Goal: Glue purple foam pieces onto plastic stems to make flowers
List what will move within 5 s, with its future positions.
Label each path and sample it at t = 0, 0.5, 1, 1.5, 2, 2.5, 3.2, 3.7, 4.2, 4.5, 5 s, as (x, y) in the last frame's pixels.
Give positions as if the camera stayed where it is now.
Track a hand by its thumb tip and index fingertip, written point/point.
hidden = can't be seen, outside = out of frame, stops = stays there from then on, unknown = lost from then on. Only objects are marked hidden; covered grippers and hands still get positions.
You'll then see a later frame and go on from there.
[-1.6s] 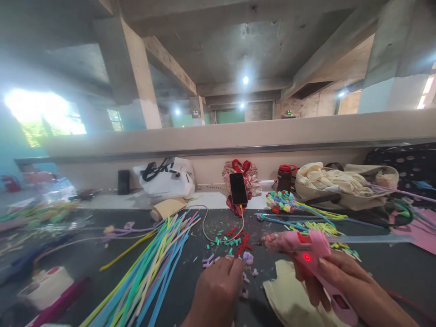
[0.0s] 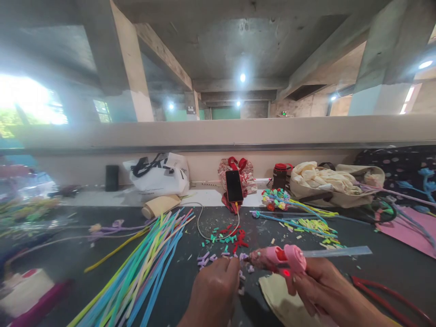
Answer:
pink hot glue gun: (286, 260) (303, 251) (300, 284) (297, 325) stops
purple foam flower on blue stem: (243, 259) (240, 257) (244, 252) (250, 259) (241, 250) (250, 265) (257, 277) (259, 279) (260, 280) (260, 281) (258, 272)
left hand: (230, 272)/(235, 278) (226, 269)/(232, 273) (240, 263)/(240, 277) (246, 271)/(247, 283) (235, 259)/(236, 275) (240, 276)/(244, 274) (248, 284)/(247, 292) (251, 290)/(250, 297) (255, 294)/(252, 300) (256, 295)/(254, 300) (251, 278)/(251, 288)
right hand: (290, 275)/(298, 301) (301, 265)/(293, 280) unknown

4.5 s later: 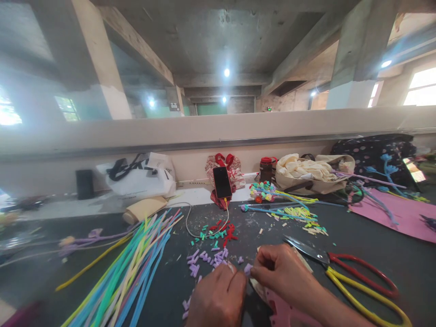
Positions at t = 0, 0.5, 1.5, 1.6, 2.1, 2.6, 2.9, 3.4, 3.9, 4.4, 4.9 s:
purple foam flower on blue stem: (248, 270) (245, 262) (251, 273) (251, 273) (230, 257) (221, 237) (225, 239) (225, 255) (221, 265) (220, 268) (227, 256)
left hand: (243, 284)/(243, 288) (238, 268)/(239, 278) (248, 278)/(244, 292) (246, 277)/(244, 291) (229, 264)/(226, 282) (219, 245)/(231, 245) (225, 256)/(229, 234) (224, 267)/(227, 234) (225, 280)/(227, 252) (226, 278)/(229, 262) (226, 284)/(231, 250)
right hand: (256, 270)/(260, 282) (262, 239)/(268, 258) (257, 291)/(245, 276) (256, 288)/(245, 277) (264, 279)/(245, 246) (221, 289)/(207, 287) (231, 259)/(230, 274) (235, 273)/(238, 288) (228, 290)/(232, 309) (225, 290)/(235, 312) (230, 284)/(233, 300)

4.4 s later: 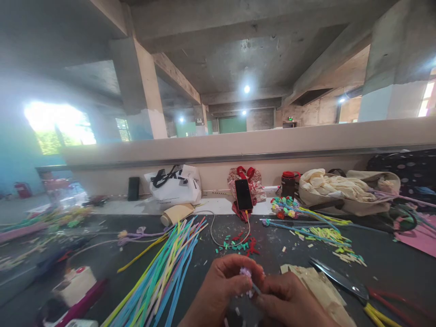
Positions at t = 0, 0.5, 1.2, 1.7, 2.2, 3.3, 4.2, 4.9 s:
purple foam flower on blue stem: (247, 275) (252, 265) (253, 265) (264, 275) (264, 276) (263, 275) (266, 278) (268, 281)
left hand: (254, 283)/(255, 270) (253, 289)/(256, 260) (255, 275)/(254, 281) (254, 284)/(259, 291) (256, 284)/(260, 292) (259, 287)/(254, 292) (257, 290)/(257, 296) (259, 289)/(260, 297)
right hand: (251, 297)/(260, 322) (255, 292)/(258, 310) (269, 295)/(259, 291) (268, 294)/(256, 271) (269, 295)/(256, 271) (270, 301)/(255, 267) (276, 304)/(255, 270) (269, 301)/(258, 275)

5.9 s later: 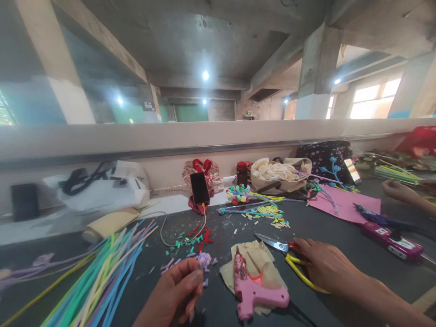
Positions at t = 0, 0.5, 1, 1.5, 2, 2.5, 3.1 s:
purple foam flower on blue stem: (203, 262) (195, 262) (198, 258) (195, 259) (195, 262) (195, 259) (181, 251)
scissors with red and yellow handles: (289, 250) (295, 230) (270, 241) (236, 258) (236, 262) (238, 251) (243, 244)
left hand: (205, 271)/(198, 279) (195, 272)/(190, 279) (193, 270)/(194, 277) (194, 268)/(196, 281) (192, 275)/(198, 284) (188, 267)/(189, 273) (185, 258)/(177, 265)
right hand: (306, 260)/(294, 249) (307, 247)/(299, 224) unknown

